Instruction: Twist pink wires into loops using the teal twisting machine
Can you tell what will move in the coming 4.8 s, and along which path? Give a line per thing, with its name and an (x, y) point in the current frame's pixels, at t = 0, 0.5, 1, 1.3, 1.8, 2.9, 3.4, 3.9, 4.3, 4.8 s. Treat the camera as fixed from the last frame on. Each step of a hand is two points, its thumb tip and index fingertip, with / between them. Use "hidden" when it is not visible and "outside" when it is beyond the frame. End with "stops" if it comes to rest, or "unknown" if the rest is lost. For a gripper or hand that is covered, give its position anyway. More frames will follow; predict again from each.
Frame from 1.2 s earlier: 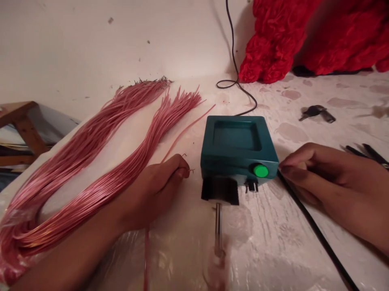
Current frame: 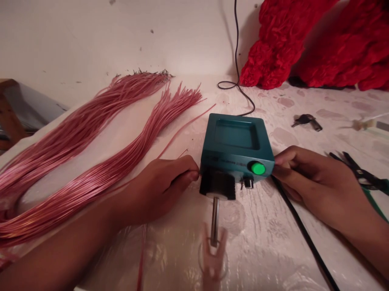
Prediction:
single pink wire: (145, 230) (146, 235) (141, 242) (118, 259) hidden hidden hidden hidden hidden hidden
left hand: (193, 172)/(192, 184) (194, 176)/(194, 188) (190, 174)/(193, 186) (165, 158)/(167, 173) unknown
right hand: (263, 168)/(273, 172) (264, 168)/(273, 171) (267, 162)/(272, 167) (284, 153)/(278, 158) unknown

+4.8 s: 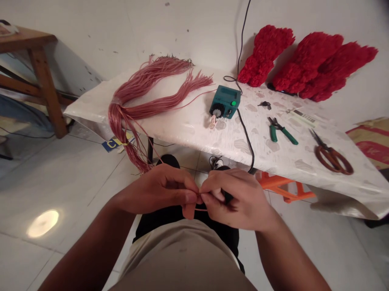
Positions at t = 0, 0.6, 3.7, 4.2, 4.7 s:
single pink wire: (199, 202) (198, 202) (204, 153) (207, 146) (209, 133)
left hand: (198, 196)/(199, 208) (199, 187)/(195, 199) (203, 148)/(201, 153) (203, 143)/(203, 151) (205, 134)/(206, 139)
right hand: (206, 192)/(204, 201) (210, 185)/(204, 181) unknown

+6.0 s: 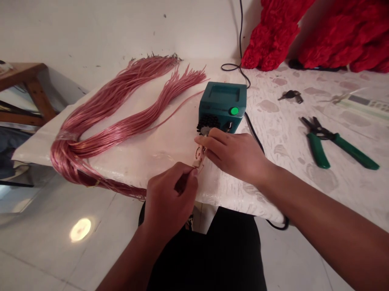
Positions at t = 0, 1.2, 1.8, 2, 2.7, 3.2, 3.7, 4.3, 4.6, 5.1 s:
single pink wire: (197, 168) (201, 172) (201, 187) (190, 201) (152, 266) (136, 258) (144, 238) (162, 227) (166, 229) (168, 228)
left hand: (192, 172)/(195, 180) (192, 171)/(192, 181) (191, 181)/(190, 195) (181, 203)/(186, 215) (130, 212)/(141, 223) (78, 207)/(67, 222) unknown
right hand: (206, 146)/(198, 141) (238, 108)/(235, 101) (262, 100)/(254, 105) (266, 101)/(257, 106) (204, 255)/(194, 232) (220, 250)/(194, 256) (175, 280)/outside outside/(162, 290) outside outside

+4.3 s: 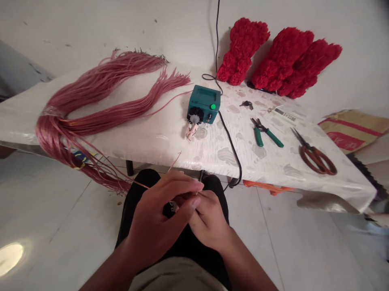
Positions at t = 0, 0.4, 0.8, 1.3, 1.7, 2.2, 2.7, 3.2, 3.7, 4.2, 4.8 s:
single pink wire: (173, 166) (175, 167) (176, 167) (191, 194) (194, 199) (189, 196) (193, 205) (195, 202) (191, 199) (194, 197) (199, 212)
left hand: (190, 196)/(202, 189) (191, 194)/(200, 189) (192, 192)/(200, 192) (194, 202)/(193, 214) (189, 201)/(192, 207) (184, 200)/(191, 198) (189, 204)/(205, 201) (188, 203)/(194, 202) (190, 204)/(194, 196) (186, 202)/(188, 207) (189, 209)/(193, 217)
right hand: (184, 201)/(171, 207) (184, 199)/(173, 208) (183, 199)/(176, 209) (205, 207)/(188, 200) (205, 201)/(197, 202) (185, 202)/(185, 220) (190, 211)/(193, 232) (192, 203)/(189, 220) (192, 206)/(188, 220) (206, 209)/(203, 216) (205, 214)/(191, 204)

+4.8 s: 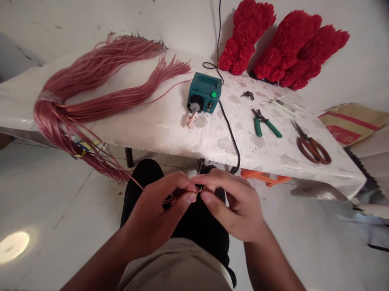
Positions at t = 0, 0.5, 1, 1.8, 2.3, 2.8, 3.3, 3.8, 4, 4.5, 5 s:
single pink wire: (198, 191) (199, 205) (201, 196) (199, 213) (201, 220) (198, 215) (192, 200) (187, 203) (196, 203) (187, 212) (186, 200)
left hand: (189, 190)/(193, 196) (193, 203)/(194, 218) (192, 198)/(206, 197) (194, 202)/(194, 218) (196, 210)/(196, 228) (193, 206)/(192, 223) (191, 201)/(198, 192) (197, 204)/(197, 209) (198, 209)/(191, 209) (187, 217)/(181, 227) (184, 203)/(181, 214)
right hand: (204, 192)/(191, 182) (202, 205)/(200, 209) (199, 198)/(204, 203) (200, 208)/(191, 209) (205, 207)/(195, 222) (198, 211)/(199, 211) (199, 205)/(203, 208) (197, 207)/(203, 215) (199, 211)/(205, 226) (197, 215)/(197, 229) (194, 196)/(195, 210)

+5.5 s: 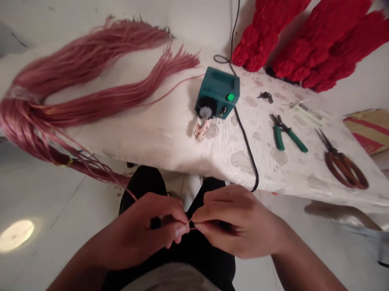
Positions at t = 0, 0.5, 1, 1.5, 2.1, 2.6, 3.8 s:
single pink wire: (190, 225) (173, 163) (151, 107) (175, 127) (181, 137) (192, 143) (193, 142)
left hand: (185, 224)/(181, 240) (163, 159)/(163, 165) (142, 111)/(143, 114) (172, 131)/(176, 135) (183, 149)/(189, 153) (191, 146)/(194, 152) (190, 146)/(194, 153)
right hand: (202, 219)/(198, 228) (214, 128)/(205, 121) (215, 121)/(206, 121) (211, 125)/(203, 123) (206, 121)/(200, 121) (208, 121)/(201, 124) (207, 125)/(200, 125)

